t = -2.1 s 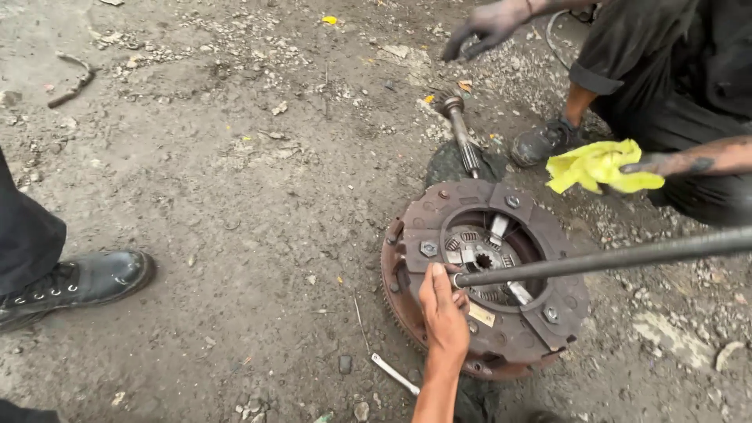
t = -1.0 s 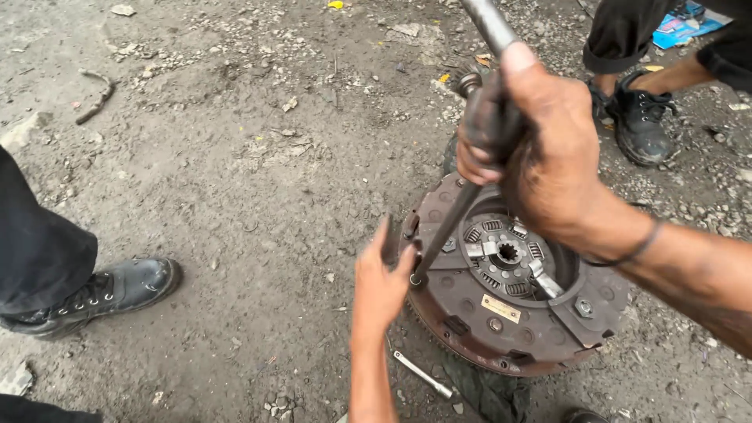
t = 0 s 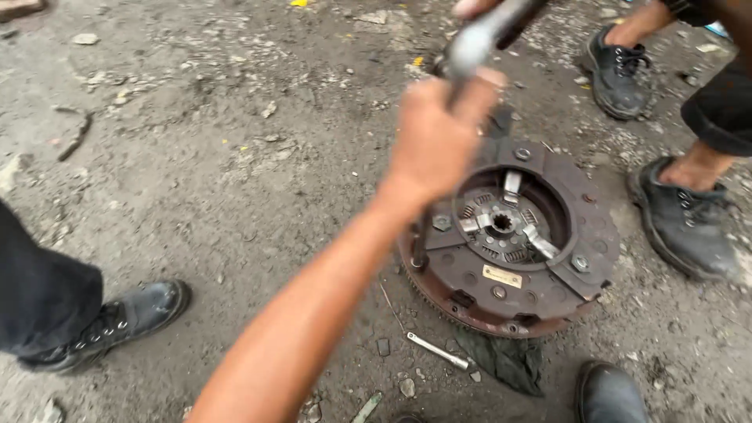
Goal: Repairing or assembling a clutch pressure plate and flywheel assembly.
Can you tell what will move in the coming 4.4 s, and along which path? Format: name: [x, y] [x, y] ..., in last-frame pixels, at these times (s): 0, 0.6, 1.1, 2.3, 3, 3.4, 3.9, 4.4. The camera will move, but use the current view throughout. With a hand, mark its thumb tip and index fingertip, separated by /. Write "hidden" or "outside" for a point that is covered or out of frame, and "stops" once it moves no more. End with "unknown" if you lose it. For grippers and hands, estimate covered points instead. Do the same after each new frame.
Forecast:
long L-shaped metal socket wrench: [447, 135] [416, 170] [420, 173] [463, 150] [475, 170] [473, 152] [470, 114] [476, 107]
left hand: [503, 80]/[490, 125] [462, 97]/[461, 78] [479, 103]/[478, 107] [433, 265]/[421, 253] [453, 211]/[446, 190] [518, 110]/[489, 85] [502, 88]/[478, 89] [495, 88]/[481, 92]

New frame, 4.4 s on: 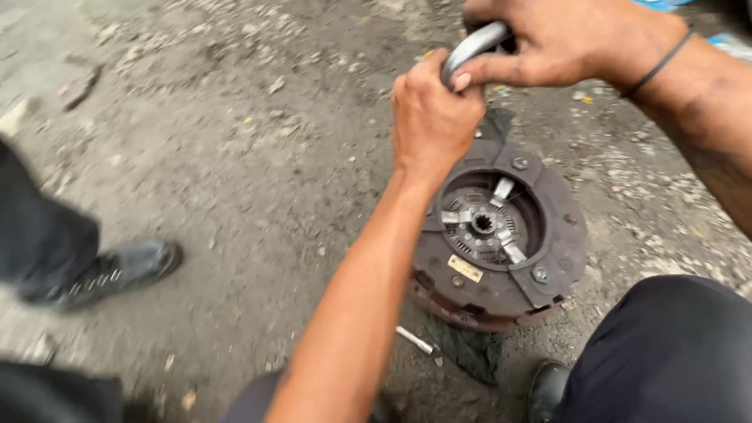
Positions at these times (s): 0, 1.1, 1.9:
long L-shaped metal socket wrench: [452, 82] [466, 71] [445, 139]
left hand: [468, 64]/[457, 67] [474, 59]/[466, 55] [417, 233]/[404, 217]
right hand: [465, 82]/[486, 45] [481, 79]/[497, 67] [485, 86]/[531, 56]

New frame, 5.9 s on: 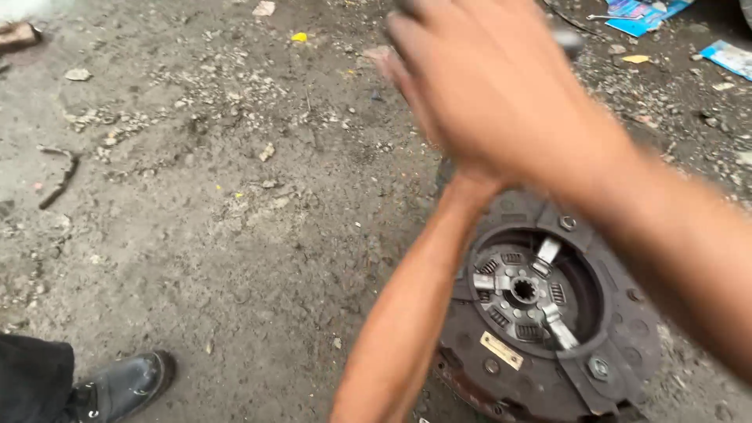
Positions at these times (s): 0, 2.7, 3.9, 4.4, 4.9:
long L-shaped metal socket wrench: [562, 47] hidden [546, 88] outside outside

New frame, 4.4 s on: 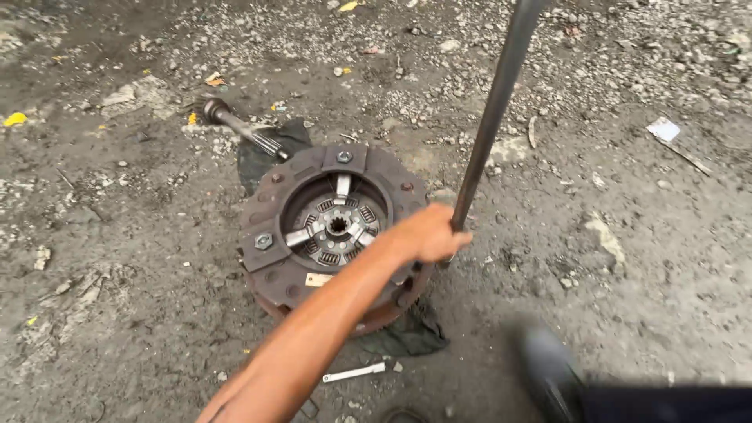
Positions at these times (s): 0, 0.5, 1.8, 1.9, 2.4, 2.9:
long L-shaped metal socket wrench: [493, 112] [523, 126] [542, 137] [544, 139] [523, 127] [506, 134]
left hand: [469, 228]/[454, 231] [479, 254]/[466, 256] [569, 84]/[531, 105] [594, 116]/[555, 167] [589, 121]/[553, 161] [557, 113]/[552, 144]

